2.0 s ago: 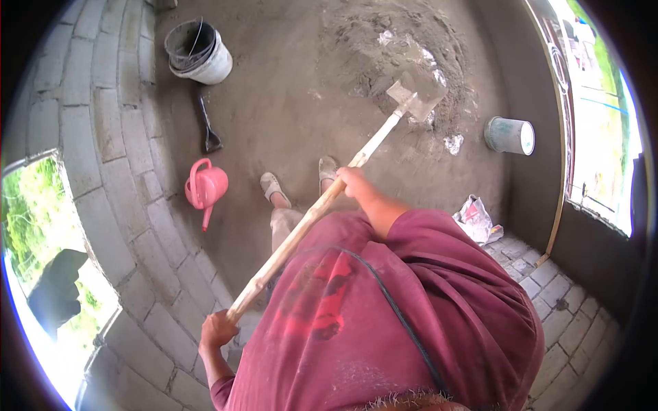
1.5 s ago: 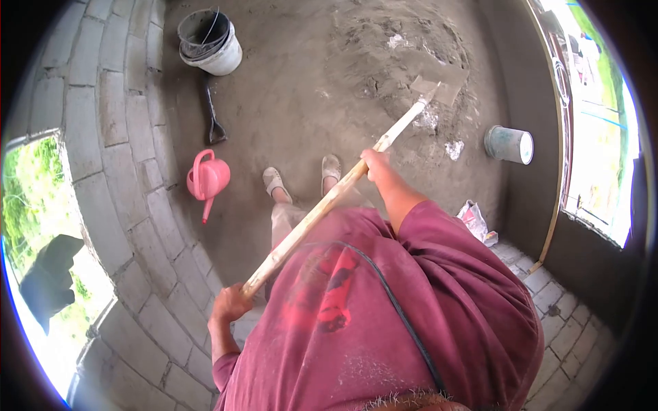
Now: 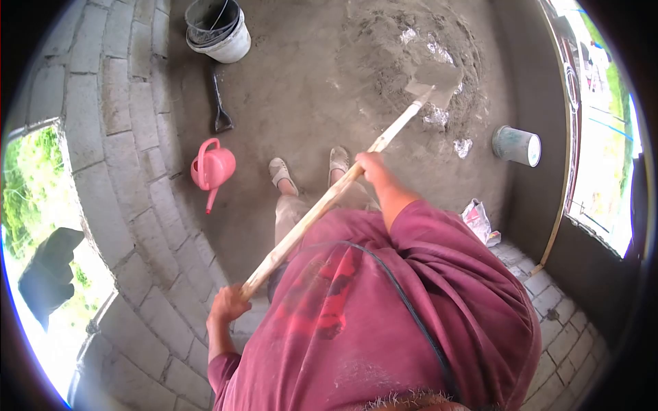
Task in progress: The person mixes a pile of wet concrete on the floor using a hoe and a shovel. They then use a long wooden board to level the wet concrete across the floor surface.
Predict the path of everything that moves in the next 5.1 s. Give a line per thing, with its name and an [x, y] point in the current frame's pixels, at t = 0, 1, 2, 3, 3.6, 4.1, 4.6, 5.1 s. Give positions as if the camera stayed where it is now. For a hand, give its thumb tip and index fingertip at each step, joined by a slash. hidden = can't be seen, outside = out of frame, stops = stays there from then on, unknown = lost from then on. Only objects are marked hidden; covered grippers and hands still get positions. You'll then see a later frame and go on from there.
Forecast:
long wooden-handled shovel: [338, 188] [256, 227] [461, 388] [546, 300] [511, 326] [513, 239] [504, 335] [504, 346]
left hand: [246, 301]/[243, 291] [134, 331]/[127, 326] outside unknown
right hand: [355, 156]/[359, 157] [304, 178]/[304, 176] [393, 321]/[391, 320] [354, 317]/[353, 316] [376, 326]/[377, 324] stops

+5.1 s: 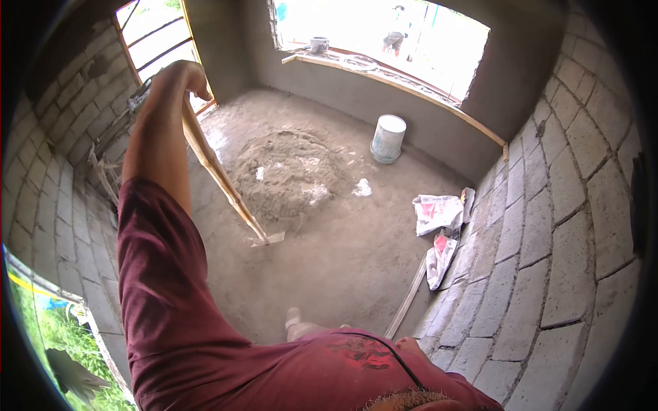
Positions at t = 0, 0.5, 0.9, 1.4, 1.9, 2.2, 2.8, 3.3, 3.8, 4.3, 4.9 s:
long wooden-handled shovel: [215, 167] [220, 164] [223, 165] [230, 164] [236, 164] [235, 168] [228, 170] [227, 172] [226, 170] [224, 171] [217, 172]
left hand: [209, 99]/[194, 92] [217, 92]/[202, 88] [226, 90]/[207, 89] [236, 83]/[220, 77] [244, 76]/[230, 71] [244, 76]/[230, 69] [235, 81]/[222, 76] [233, 83]/[219, 79] [231, 81]/[217, 77] [230, 81]/[214, 79] [214, 84]/[195, 85]

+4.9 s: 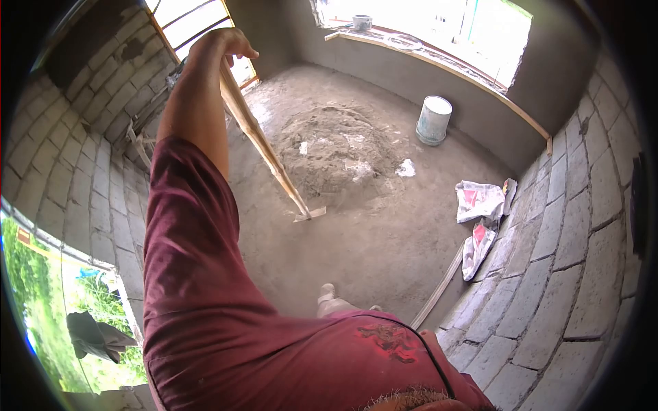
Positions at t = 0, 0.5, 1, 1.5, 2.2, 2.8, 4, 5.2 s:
long wooden-handled shovel: [259, 142] [257, 141] [258, 140] [257, 140] [256, 138] [259, 137] [258, 135] [247, 110]
left hand: [256, 55]/[236, 56] [251, 54]/[231, 56] [253, 55]/[240, 56] [251, 52]/[234, 54] [248, 51]/[234, 52] [258, 48]/[243, 50] [258, 49]/[240, 50] [255, 18]/[241, 27]
right hand: [416, 335]/[418, 336] [416, 334]/[418, 335] [415, 333]/[416, 334] [414, 334]/[418, 335] [413, 334]/[416, 335] [414, 333]/[416, 334] [412, 334]/[414, 336] [376, 315]/[376, 320]

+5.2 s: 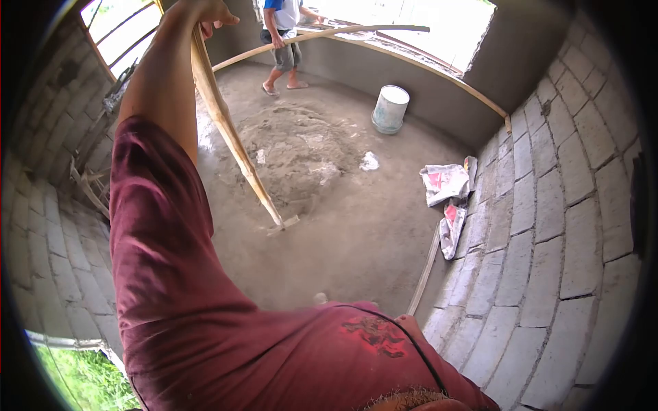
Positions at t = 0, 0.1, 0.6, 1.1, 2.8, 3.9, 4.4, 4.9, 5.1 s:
long wooden-handled shovel: [231, 139] [229, 136] [224, 128] [229, 130] [231, 146] [225, 148] [209, 153] [218, 148] [215, 146]
left hand: [241, 11]/[217, 24] [232, 17]/[211, 25] [226, 15]/[211, 18] [216, 17]/[197, 26] [223, 23]/[202, 31] [205, 32]/[184, 46] [186, 33]/[166, 42] [196, 29]/[175, 37] [189, 31]/[171, 41]
right hand: [395, 320]/[396, 324] [395, 317]/[394, 322] [400, 330]/[404, 333] [414, 299]/[416, 298] [412, 317]/[414, 317] [427, 296]/[428, 296] [409, 313]/[410, 313] [412, 307]/[413, 308] [413, 293]/[415, 294]

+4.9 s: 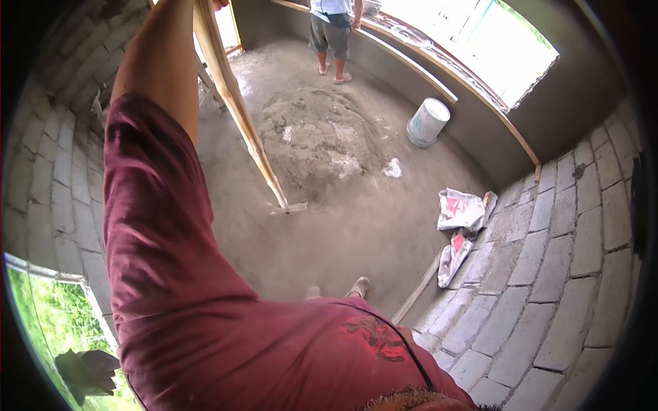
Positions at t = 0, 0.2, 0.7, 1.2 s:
left hand: outside outside outside/[215, 1] outside/[201, 2]
right hand: [393, 327]/[394, 328] [399, 315]/[400, 316] [419, 296]/[419, 297] [408, 292]/[407, 293]

